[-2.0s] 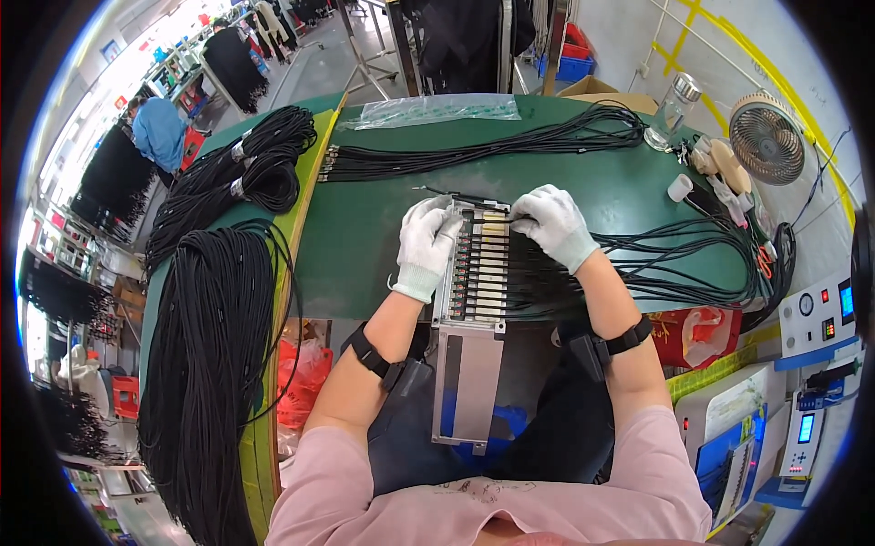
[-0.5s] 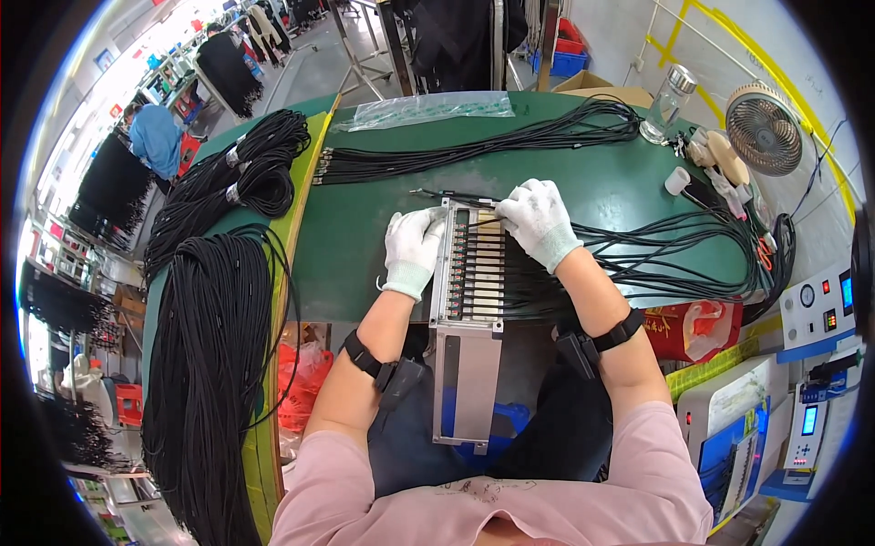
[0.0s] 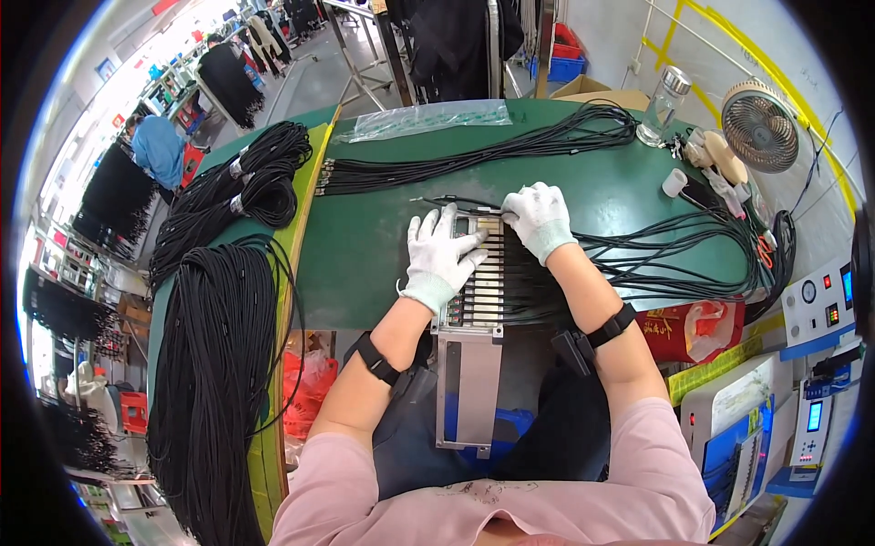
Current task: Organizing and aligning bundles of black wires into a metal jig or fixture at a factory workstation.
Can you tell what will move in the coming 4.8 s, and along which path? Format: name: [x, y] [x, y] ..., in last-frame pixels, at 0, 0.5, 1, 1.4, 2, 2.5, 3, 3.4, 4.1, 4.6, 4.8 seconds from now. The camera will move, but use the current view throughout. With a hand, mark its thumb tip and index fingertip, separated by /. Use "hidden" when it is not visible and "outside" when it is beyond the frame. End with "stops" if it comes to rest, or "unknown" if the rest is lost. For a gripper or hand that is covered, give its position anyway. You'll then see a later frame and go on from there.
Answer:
left hand: [484, 253]/[481, 233] [427, 214]/[431, 210] [441, 227]/[437, 217] [437, 225]/[438, 216] [486, 251]/[483, 231] [430, 211]/[434, 205] [441, 217]/[436, 211] [437, 218]/[435, 211] [483, 243]/[482, 219] [454, 214]/[459, 197] [419, 198]/[433, 185]
right hand: [506, 215]/[511, 209] [522, 221]/[522, 210] [497, 230]/[497, 223] [510, 222]/[513, 217] [524, 202]/[525, 189] [521, 213]/[521, 201] [496, 226]/[497, 221] [509, 216]/[510, 213] [515, 251]/[510, 236] [484, 424]/[459, 419] [501, 333]/[495, 302]

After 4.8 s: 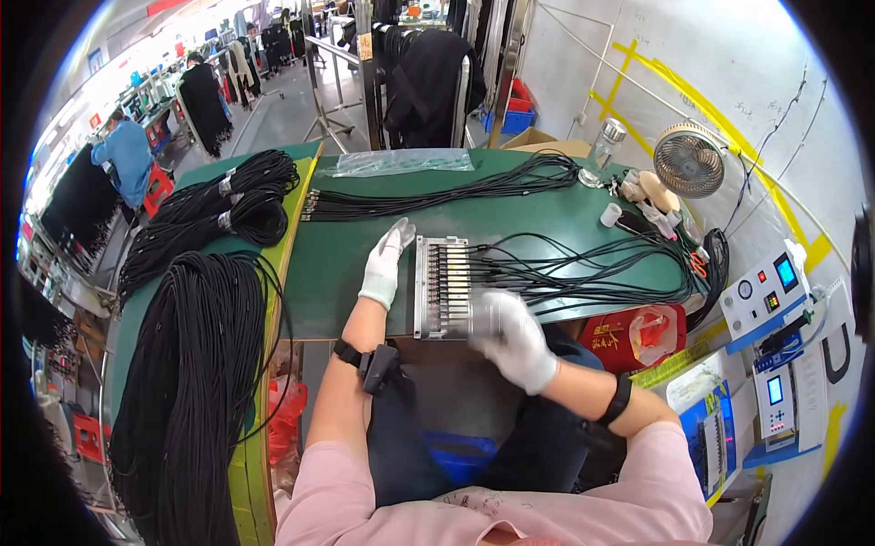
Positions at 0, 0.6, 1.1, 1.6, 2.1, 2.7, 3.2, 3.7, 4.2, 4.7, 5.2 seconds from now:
metal jig with hinged lid: [444, 288] [453, 289] [453, 289] [453, 289] [453, 289] [453, 289] [453, 289] [425, 293] [447, 278] [843, 368] [780, 463]
metal jig with hinged lid: hidden hidden [705, 452] [701, 443] [603, 435] [543, 421] [491, 359] [461, 354] [477, 355] [478, 288] [456, 262]
bundle of black cables: [581, 273] [581, 273] [581, 273] [581, 273] [581, 273] [581, 273] [581, 273] [580, 275] [615, 269] [778, 394] [714, 496]
bundle of black cables: hidden hidden [642, 488] [640, 474] [551, 462] [529, 455] [477, 413] [483, 406] [515, 410] [480, 366] [504, 369]
left hand: [397, 231]/[407, 221] [393, 241]/[401, 232] [499, 401]/[513, 401] [507, 430]/[510, 424] [561, 439]/[575, 407] [521, 429]/[532, 408] [478, 379]/[488, 358] [439, 355]/[445, 334] [446, 354]/[452, 335] [445, 290]/[457, 274] [430, 255]/[439, 250]
right hand: [474, 337]/[469, 310] [513, 351]/[515, 329] [717, 476]/[713, 479] [721, 462]/[710, 474] [655, 447]/[662, 440] [681, 416]/[703, 423] [589, 319]/[594, 294] [404, 271]/[416, 246] [428, 260]/[447, 235] unknown

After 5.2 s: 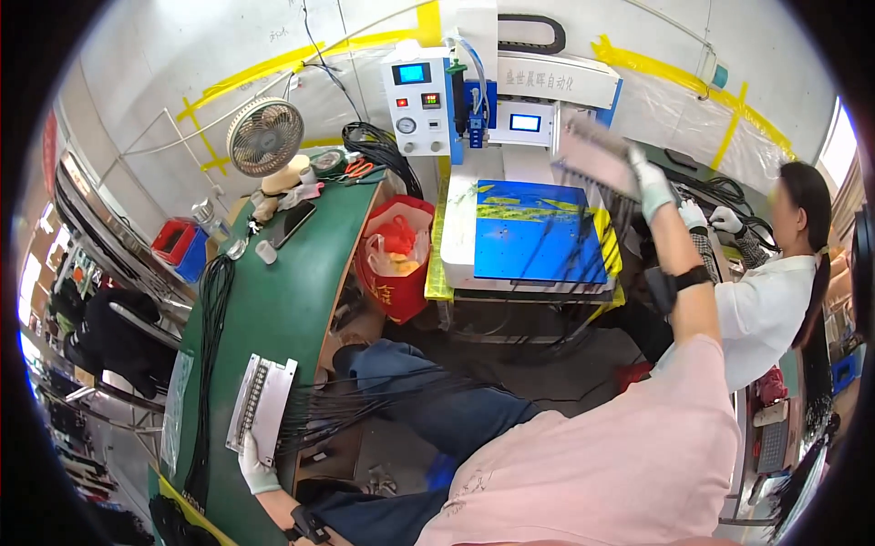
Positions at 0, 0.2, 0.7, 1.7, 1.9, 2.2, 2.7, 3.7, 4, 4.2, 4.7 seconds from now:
metal jig with hinged lid: [596, 153] [557, 209] [544, 223] [539, 188] stops
bundle of black cables: [581, 253] [562, 278] [554, 289] [551, 263] stops
bundle of black cables: [369, 403] [377, 408] [384, 407] [381, 406] [377, 411] [377, 406] [353, 406] [349, 410] [352, 415] [355, 425] [352, 424]
left hand: [244, 434]/[245, 420] [244, 435]/[247, 421] [242, 440]/[246, 430] [240, 437]/[246, 436] [240, 442]/[244, 431] [251, 431]/[256, 438] [277, 454]/[252, 449] [252, 507]/[233, 511] [281, 468]/[242, 456] [290, 459]/[249, 441] [283, 459]/[242, 442]
right hand: [628, 134]/[624, 144] [580, 193]/[593, 198] [562, 207]/[579, 213] [613, 290]/[618, 258] [612, 282]/[616, 255] [523, 224]/[523, 212] [281, 365]/[296, 361] [324, 379]/[327, 361] [322, 418]/[332, 420] [317, 431]/[326, 450] [286, 424]/[292, 439]

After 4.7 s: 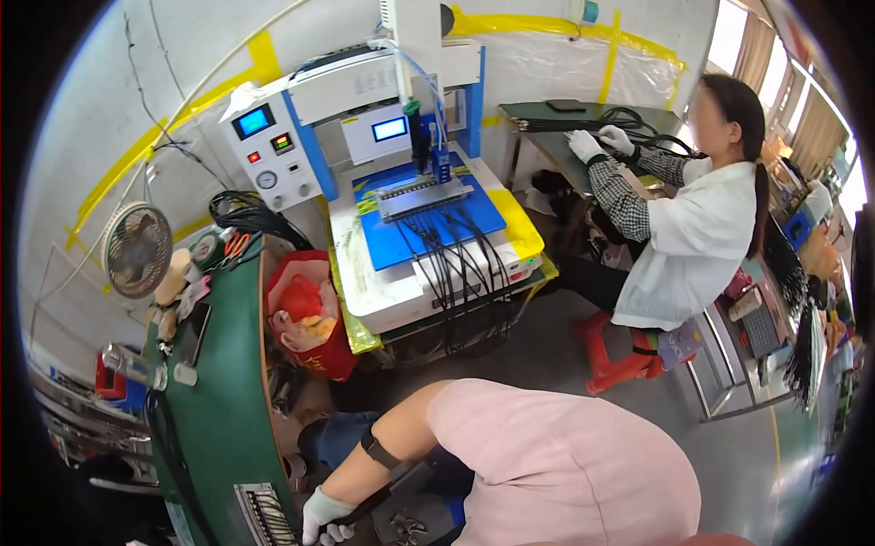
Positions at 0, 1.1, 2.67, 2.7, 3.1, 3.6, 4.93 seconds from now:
metal jig with hinged lid: [265, 516] [278, 526] [285, 519] [285, 520] [288, 520] [283, 519] [280, 529]
bundle of black cables: [349, 513] [356, 530] [341, 521] [344, 521] [339, 518] [367, 513] [218, 521]
right hand: [293, 541]/outside outside [341, 539]/outside [341, 539]/outside [332, 535]/outside [364, 530]/[381, 540] [198, 478]/[180, 477]

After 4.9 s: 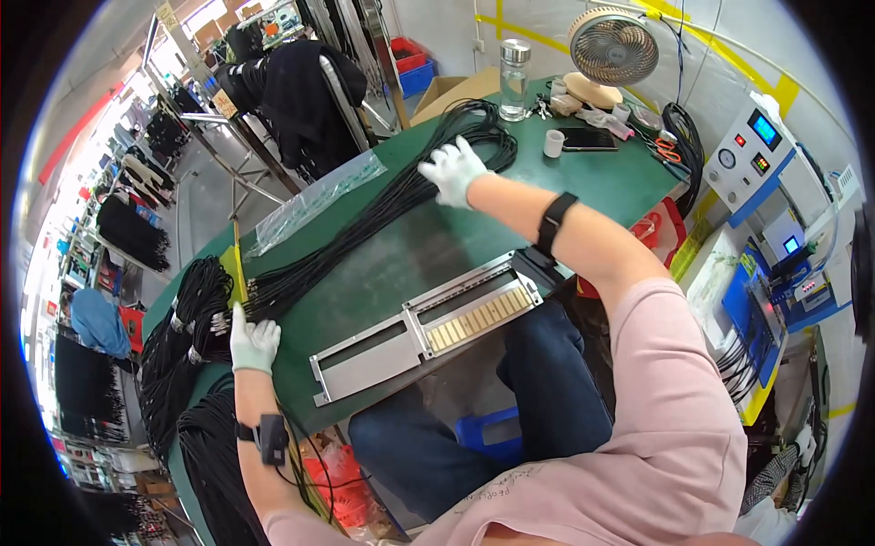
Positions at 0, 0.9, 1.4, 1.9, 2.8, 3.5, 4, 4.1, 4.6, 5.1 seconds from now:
bundle of black cables: [383, 216] [362, 216] stops
white work glove: hidden [569, 422] [562, 398] [518, 392] stops
left hand: [230, 306]/[254, 305] [511, 402]/[512, 382] [516, 385]/[530, 377] [499, 384]/[512, 375] [496, 388]/[507, 382] [497, 390]/[508, 383] [496, 387]/[507, 379] [494, 390]/[505, 383] stops
right hand: [442, 185]/[428, 163] [580, 418]/[516, 411] [558, 406]/[526, 402] [561, 406]/[532, 402] [581, 411]/[562, 407] [592, 407]/[577, 404] [598, 394]/[586, 391] [600, 390]/[589, 387] [612, 374]/[604, 371] [625, 354]/[619, 350]

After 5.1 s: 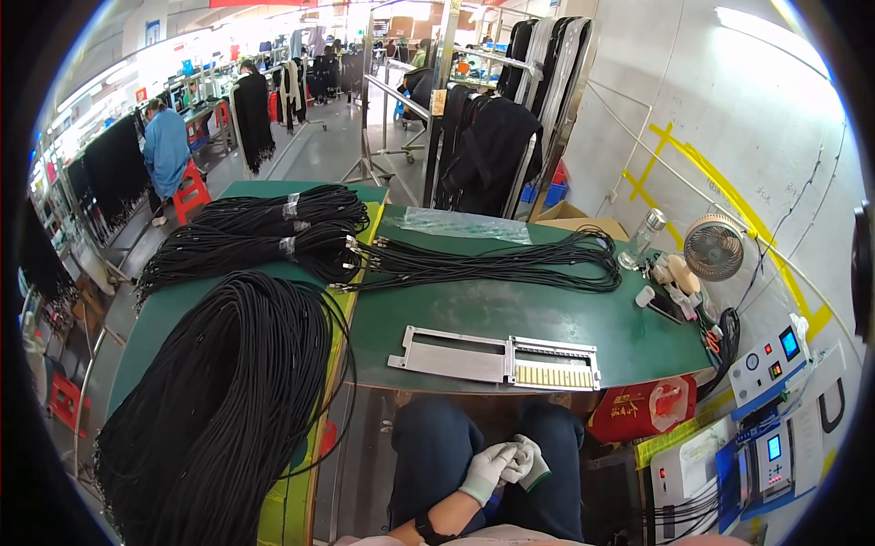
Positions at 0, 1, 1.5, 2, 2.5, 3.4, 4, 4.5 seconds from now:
white work glove: [529, 463] [516, 467] [501, 469] [537, 429] [516, 412] [544, 408] [545, 417] [538, 425]
left hand: [512, 448]/[522, 448] [489, 449]/[501, 453] [462, 441]/[478, 442] [475, 383]/[505, 383] [478, 380]/[495, 375] [468, 384]/[470, 382] [551, 451]/[548, 433] [529, 457]/[534, 451]
right hand: [607, 486]/[603, 482] [620, 475]/[626, 470] [550, 400]/[534, 361] [583, 433]/[556, 421] [579, 427]/[573, 415] [583, 425]/[573, 417] [561, 454]/[541, 439] [542, 453]/[529, 447]

